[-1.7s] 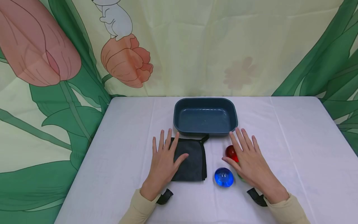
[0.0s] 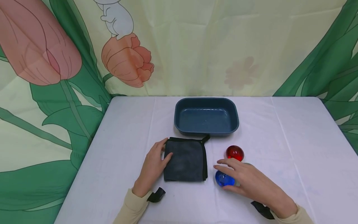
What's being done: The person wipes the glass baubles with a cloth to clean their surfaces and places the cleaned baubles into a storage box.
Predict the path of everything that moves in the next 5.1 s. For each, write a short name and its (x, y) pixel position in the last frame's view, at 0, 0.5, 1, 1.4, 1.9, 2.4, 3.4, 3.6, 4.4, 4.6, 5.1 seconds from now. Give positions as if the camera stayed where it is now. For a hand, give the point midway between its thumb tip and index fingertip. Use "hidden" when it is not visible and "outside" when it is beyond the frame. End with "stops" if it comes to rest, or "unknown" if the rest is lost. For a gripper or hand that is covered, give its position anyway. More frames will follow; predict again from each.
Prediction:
dark gray cloth: (186, 160) (186, 160) (186, 159) (186, 160) (186, 159) (187, 159) (191, 158) (191, 158) (195, 156) stops
blue glass bauble: (225, 178) (225, 177) (223, 176) (224, 176) (223, 172) (222, 165) (212, 153) (208, 152) (207, 148) stops
left hand: (172, 147) (172, 148) (172, 148) (171, 147) (170, 147) (173, 146) (183, 141) (184, 141) (190, 148) (192, 150) (196, 152)
right hand: (221, 181) (221, 184) (223, 183) (223, 182) (223, 177) (221, 170) (211, 157) (206, 156) (205, 153) stops

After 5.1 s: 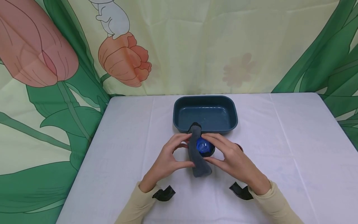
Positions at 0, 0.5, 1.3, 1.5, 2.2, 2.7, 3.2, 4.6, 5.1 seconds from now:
left hand: (195, 151) (199, 150) (199, 147) stops
right hand: (205, 150) (206, 150) (206, 146) (207, 145) (206, 144) (208, 145) (207, 145) (209, 143) (210, 151)

